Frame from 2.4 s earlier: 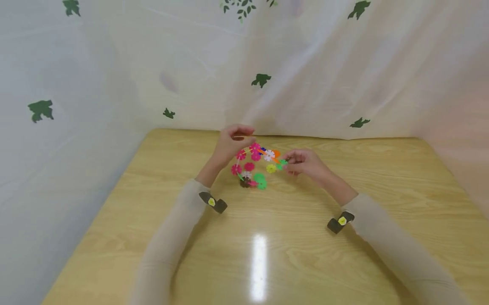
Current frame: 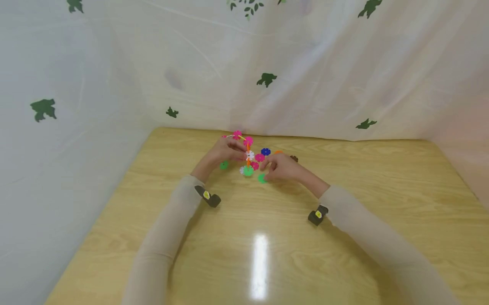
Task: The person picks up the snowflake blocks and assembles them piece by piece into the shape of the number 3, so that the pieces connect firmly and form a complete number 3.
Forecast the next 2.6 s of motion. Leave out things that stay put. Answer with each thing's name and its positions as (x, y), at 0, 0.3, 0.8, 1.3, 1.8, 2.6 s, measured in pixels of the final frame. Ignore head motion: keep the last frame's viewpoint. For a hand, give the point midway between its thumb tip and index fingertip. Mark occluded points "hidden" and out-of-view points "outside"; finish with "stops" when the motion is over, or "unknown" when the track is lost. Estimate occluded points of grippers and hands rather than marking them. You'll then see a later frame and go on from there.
multicolored snowflake block assembly: (249, 141) (253, 141) (260, 146) (262, 149) stops
green snowflake block: (262, 178) (265, 178) (272, 175) (274, 167) (271, 158) (269, 160)
left hand: (247, 154) (251, 154) (260, 160) (261, 162) stops
right hand: (264, 175) (268, 177) (274, 176) (274, 164) (274, 156) (272, 159)

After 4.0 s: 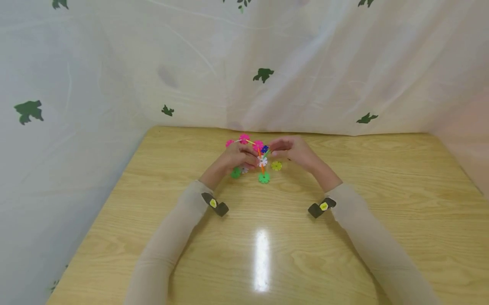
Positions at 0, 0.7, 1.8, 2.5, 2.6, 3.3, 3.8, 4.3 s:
yellow snowflake block: (277, 166) (276, 166) (278, 148) (277, 147) (276, 147) stops
right hand: (271, 149) (277, 165) (280, 144) (279, 145) (278, 145) stops

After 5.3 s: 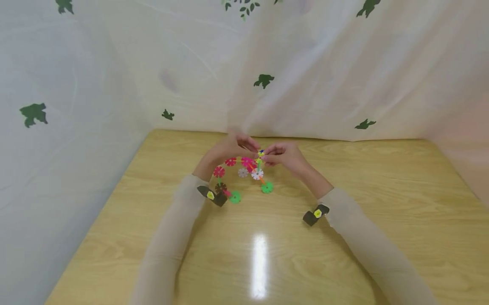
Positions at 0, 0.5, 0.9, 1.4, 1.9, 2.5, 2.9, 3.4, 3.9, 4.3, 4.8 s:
brown snowflake block: (291, 162) (291, 162) (291, 162) (291, 160) (290, 161) (275, 155) stops
right hand: (264, 156) (264, 155) (281, 150) (291, 158) (290, 161) (276, 153) stops

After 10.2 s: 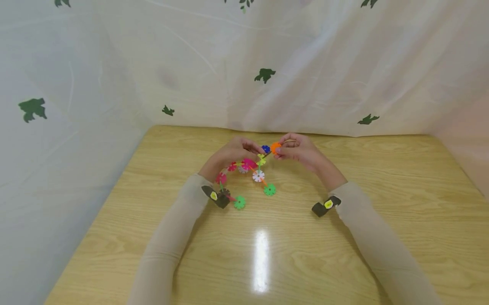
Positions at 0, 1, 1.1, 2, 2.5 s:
multicolored snowflake block assembly: (248, 164) (249, 164) (249, 164) (254, 164) (255, 176)
green snowflake block: (260, 168) (261, 168) (261, 168) (267, 166) (267, 175)

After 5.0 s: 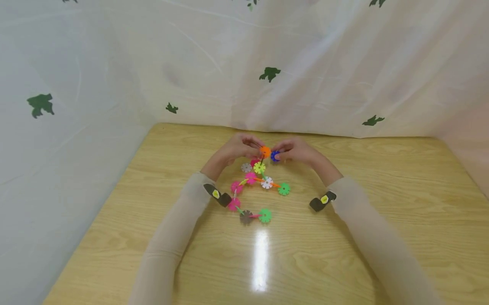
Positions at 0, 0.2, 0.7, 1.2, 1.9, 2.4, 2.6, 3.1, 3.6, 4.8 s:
blue snowflake block: (275, 156) (276, 151) (275, 149) (275, 149) (275, 150) (275, 150) (274, 148) (268, 146) stops
pink snowflake block: hidden hidden hidden hidden hidden hidden hidden (263, 155) (263, 155) (273, 157)

